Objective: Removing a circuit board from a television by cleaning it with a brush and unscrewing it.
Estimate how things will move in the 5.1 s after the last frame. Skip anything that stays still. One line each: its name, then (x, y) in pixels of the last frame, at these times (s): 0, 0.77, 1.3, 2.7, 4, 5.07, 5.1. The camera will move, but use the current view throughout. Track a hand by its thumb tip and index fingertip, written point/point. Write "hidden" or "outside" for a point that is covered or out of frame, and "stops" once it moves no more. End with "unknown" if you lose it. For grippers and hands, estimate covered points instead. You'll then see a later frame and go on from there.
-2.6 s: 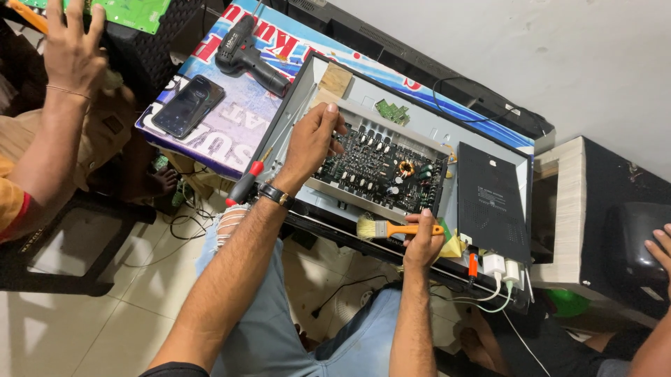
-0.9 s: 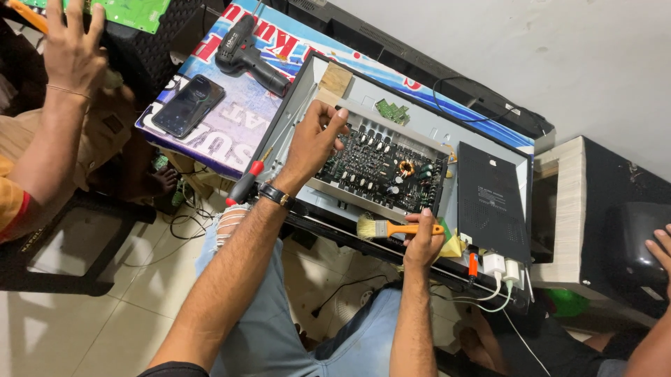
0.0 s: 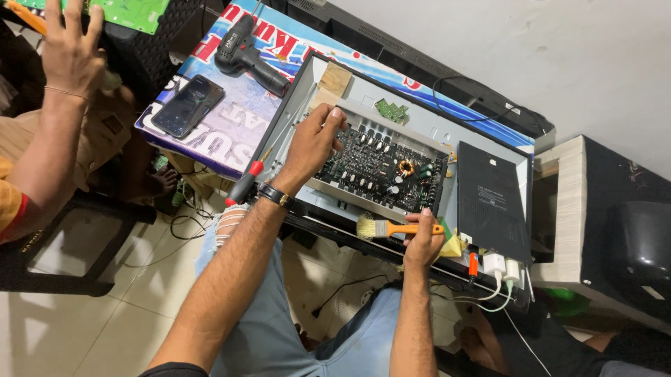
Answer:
orange-handled paintbrush: (399, 228) (398, 229) (401, 230) (413, 211) (367, 171) (374, 200) (375, 201)
left hand: (335, 110)/(343, 121) (347, 116)/(348, 121) (348, 110)/(350, 117) (343, 97)/(346, 111) (339, 103)/(344, 118) (341, 103)/(342, 115) (346, 104)/(345, 116)
right hand: (428, 211)/(409, 218) (427, 211)/(407, 218) (432, 212)/(412, 218) (448, 209)/(424, 212) (375, 164)/(363, 172) (412, 178)/(381, 192) (412, 178)/(382, 192)

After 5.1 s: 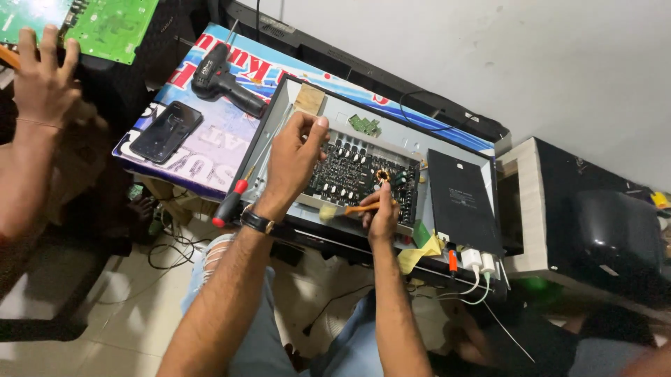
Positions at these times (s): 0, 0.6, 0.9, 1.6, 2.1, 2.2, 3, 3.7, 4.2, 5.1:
left hand: (323, 120)/(323, 131) (346, 130)/(339, 141) (351, 134)/(342, 145) (343, 131)/(339, 145) (338, 131)/(335, 141) (345, 135)/(335, 139) (343, 132)/(337, 143) (342, 129)/(335, 136) (337, 125)/(338, 139) (335, 123)/(336, 140)
right hand: (388, 185)/(362, 200) (383, 195)/(362, 207) stops

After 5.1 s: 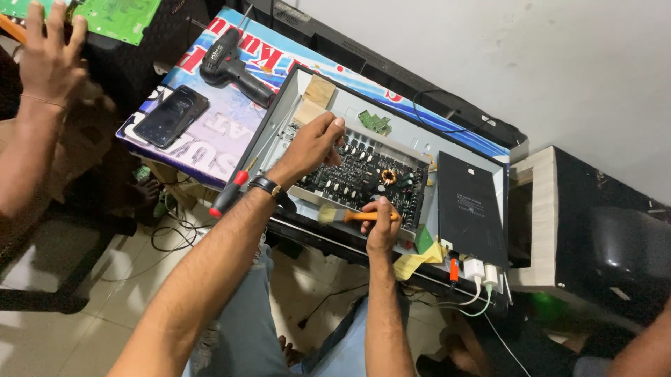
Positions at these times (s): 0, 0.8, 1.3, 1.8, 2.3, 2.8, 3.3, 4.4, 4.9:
left hand: (339, 118)/(340, 136) (343, 122)/(343, 135) (342, 121)/(344, 132) (345, 121)/(339, 126) (347, 126)/(338, 129) (350, 131)/(337, 130) (342, 124)/(342, 136) stops

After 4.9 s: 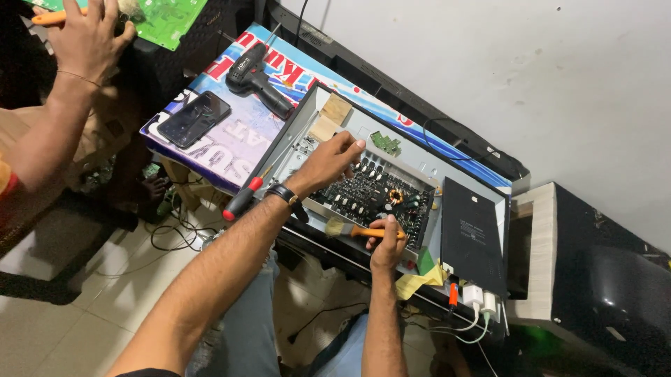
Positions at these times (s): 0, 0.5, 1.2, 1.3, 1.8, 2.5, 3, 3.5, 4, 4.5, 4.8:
orange-handled paintbrush: (365, 231) (364, 231) (368, 229) (376, 218) (347, 197) (339, 212) (386, 216) (379, 235) stops
left hand: (362, 141)/(355, 154) (363, 141)/(357, 160) (347, 120)/(351, 136) (345, 121)/(347, 137) (346, 141)/(336, 154) (336, 152)/(336, 174) (290, 126)/(309, 140) (348, 128)/(355, 140) (386, 124)/(385, 131) (374, 121)/(376, 131) (369, 127)/(370, 137)
right hand: (393, 217)/(373, 225) (392, 216)/(372, 225) (400, 217)/(378, 223) (415, 216)/(389, 217) (373, 181)/(349, 191) (370, 201)/(341, 207) (403, 219)/(396, 219) (404, 225)/(386, 229) stops

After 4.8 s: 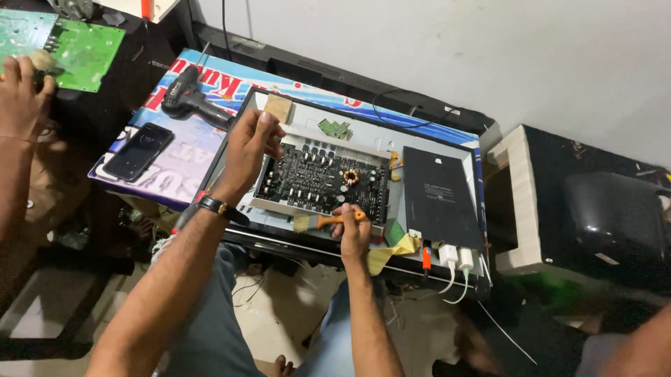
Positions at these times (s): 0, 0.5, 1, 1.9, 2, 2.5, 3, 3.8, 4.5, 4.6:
left hand: (263, 113)/(274, 123) (239, 122)/(254, 131) (260, 113)/(271, 118) (285, 118)/(287, 122) (291, 121)/(292, 124) (291, 123)/(290, 124) (292, 126)/(291, 126) (304, 142)/(299, 135) (289, 123)/(291, 127) (286, 122)/(288, 126)

